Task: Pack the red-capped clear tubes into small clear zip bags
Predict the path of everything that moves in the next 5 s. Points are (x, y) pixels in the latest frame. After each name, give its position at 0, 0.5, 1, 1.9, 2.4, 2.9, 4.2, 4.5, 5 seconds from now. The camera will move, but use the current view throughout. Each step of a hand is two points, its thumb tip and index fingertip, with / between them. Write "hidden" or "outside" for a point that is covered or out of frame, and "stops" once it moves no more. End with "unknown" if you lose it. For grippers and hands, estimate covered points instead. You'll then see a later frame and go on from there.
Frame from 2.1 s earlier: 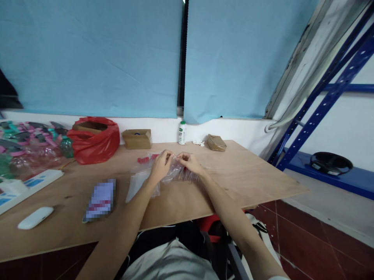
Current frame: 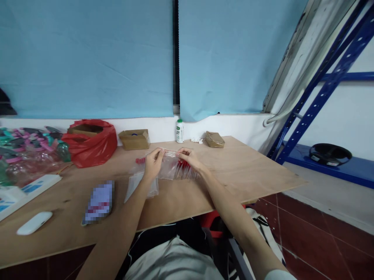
clear zip bag: (168, 166) (164, 170) (152, 180) (145, 187) (154, 184) stops
clear zip bag: (139, 166) hidden hidden (140, 164) (138, 161) (156, 149) (162, 153) stops
bunch of red-capped clear tubes: (140, 163) hidden hidden (141, 162) (138, 159) (157, 146) (164, 150) stops
left hand: (165, 150)/(167, 155) (148, 146)/(158, 149) (156, 152)/(158, 156) (143, 164)/(140, 163) (137, 160)/(136, 155) (150, 149)/(152, 144) (163, 151)/(164, 152) stops
right hand: (176, 154)/(178, 155) (168, 157)/(170, 158) (159, 167)/(160, 164) (149, 191)/(150, 177) (149, 190)/(149, 175) (163, 158)/(166, 149) (164, 157)/(165, 155) (164, 156)/(165, 154) (167, 156)/(167, 157)

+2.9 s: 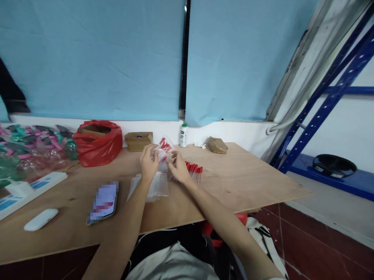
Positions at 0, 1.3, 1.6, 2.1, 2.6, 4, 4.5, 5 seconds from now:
clear zip bag: (162, 152) (167, 156) (165, 155) (166, 157) (167, 158) (172, 158) (169, 160) (168, 161)
bunch of red-capped clear tubes: (162, 149) (169, 153) (166, 152) (167, 154) (168, 157) (174, 158) (171, 160) (171, 161)
left hand: (156, 151)/(158, 147) (169, 154)/(169, 155) (170, 153)/(169, 155) (170, 155)/(170, 157) (169, 157)/(169, 160) (171, 159)/(169, 152) (170, 158)/(168, 158) (168, 157)/(167, 159)
right hand: (168, 161)/(171, 152) (169, 161)/(170, 158) (169, 160)/(170, 157) (172, 159)/(172, 160) (172, 161)/(172, 162) (181, 150)/(182, 150) (179, 153)/(180, 151) (176, 157)/(175, 157)

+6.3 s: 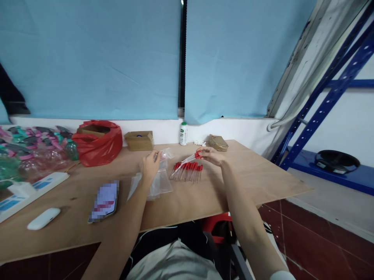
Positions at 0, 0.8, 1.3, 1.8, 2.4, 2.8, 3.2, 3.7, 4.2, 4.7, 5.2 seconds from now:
clear zip bag: (161, 156) (165, 156) (166, 155) (166, 153) (175, 158) (176, 162) (177, 166) (178, 165) (179, 167) (177, 167) (175, 167)
bunch of red-capped clear tubes: (192, 158) (196, 166) (198, 171) (201, 172) stops
left hand: (161, 152)/(159, 155) (164, 154)/(163, 155) (167, 156)/(163, 149) (168, 156)/(164, 154) (177, 161)/(169, 158) (170, 154)/(165, 162) (173, 155)/(169, 160) (172, 156)/(170, 158) (179, 158)/(179, 155) (178, 157)/(178, 157) (176, 156)/(175, 156)
right hand: (199, 154)/(197, 152) (199, 166)/(199, 160) (203, 168)/(203, 163) (205, 169)/(204, 163) (186, 156)/(185, 154) (187, 157)/(188, 158) (185, 157)/(185, 154) (188, 153)/(189, 155) (180, 156)/(180, 155) (179, 157)/(179, 158) (178, 158)/(178, 159)

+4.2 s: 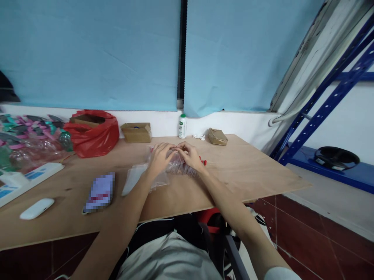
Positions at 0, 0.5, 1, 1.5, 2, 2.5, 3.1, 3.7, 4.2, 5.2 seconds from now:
clear zip bag: (175, 160) (174, 161) (172, 161) (172, 161) (172, 160) (172, 160) (172, 159) (154, 168) (155, 174) (154, 180)
left hand: (176, 151)/(176, 149) (175, 150)/(174, 150) (173, 149)/(172, 149) (173, 150)/(173, 151) (174, 151)/(174, 152) (173, 150)/(172, 151) (167, 147)/(167, 149) (149, 144)/(150, 144) (158, 151)/(158, 152) (153, 154)/(154, 155)
right hand: (177, 149)/(177, 148) (175, 150)/(176, 151) (174, 151)/(175, 153) (175, 151)/(176, 152) (175, 151)/(176, 153) (176, 151)/(177, 153) (177, 150)/(178, 151) (168, 159)/(164, 156) (162, 165)/(162, 163) (152, 189)/(155, 181)

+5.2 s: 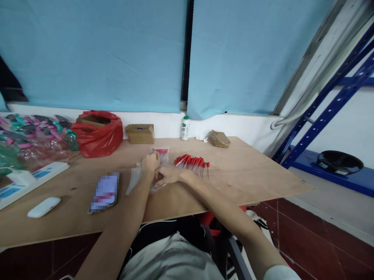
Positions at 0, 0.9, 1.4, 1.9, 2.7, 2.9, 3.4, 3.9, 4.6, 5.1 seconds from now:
clear zip bag: (160, 157) (158, 155) (168, 147) (169, 151) (168, 159) (169, 159) (170, 159) (171, 156) stops
bunch of red-capped clear tubes: (161, 155) (159, 152) (169, 145) (171, 149) (170, 158) (170, 159) (171, 159) (172, 155) (172, 153) (175, 153)
left hand: (157, 155)/(157, 156) (152, 154)/(153, 150) (161, 146)/(163, 142) (165, 148)/(164, 143) (168, 152)/(169, 154) (171, 151)/(170, 155) (172, 150)/(172, 155) (172, 152)/(172, 156) (171, 151)/(171, 154) (170, 150)/(170, 150)
right hand: (156, 190)/(159, 181) (155, 185)/(157, 178) (177, 147)/(179, 141) (177, 148)/(175, 150) (172, 154)/(169, 154) (172, 155)/(170, 153) (171, 156)/(171, 155) (173, 157)/(174, 155) (175, 153)/(178, 152) (179, 145)/(179, 147)

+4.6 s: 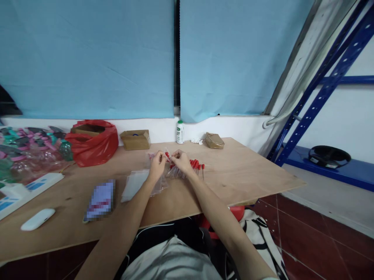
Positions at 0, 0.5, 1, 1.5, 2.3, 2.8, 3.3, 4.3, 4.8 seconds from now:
clear zip bag: (165, 160) (167, 159) (168, 156) (165, 154) (165, 155) (164, 154) (165, 158) (158, 149) (157, 150)
bunch of red-capped clear tubes: (167, 157) (169, 157) (170, 155) (165, 153) (166, 154) (165, 152) (168, 157) (198, 170) (196, 168)
left hand: (165, 155)/(165, 159) (164, 154)/(165, 154) (166, 157)/(165, 154) (160, 153)/(160, 153) (161, 153)/(161, 155) (160, 152)/(160, 154) (163, 155)/(164, 159) (155, 155)/(153, 148) (153, 156)/(152, 151)
right hand: (170, 157)/(172, 156) (174, 149)/(173, 151) (176, 149)/(179, 147) (175, 153)/(175, 147) (172, 155)/(175, 150) (171, 157)/(170, 151) (172, 157)/(172, 150) (200, 164)/(199, 164) (198, 166)/(199, 163)

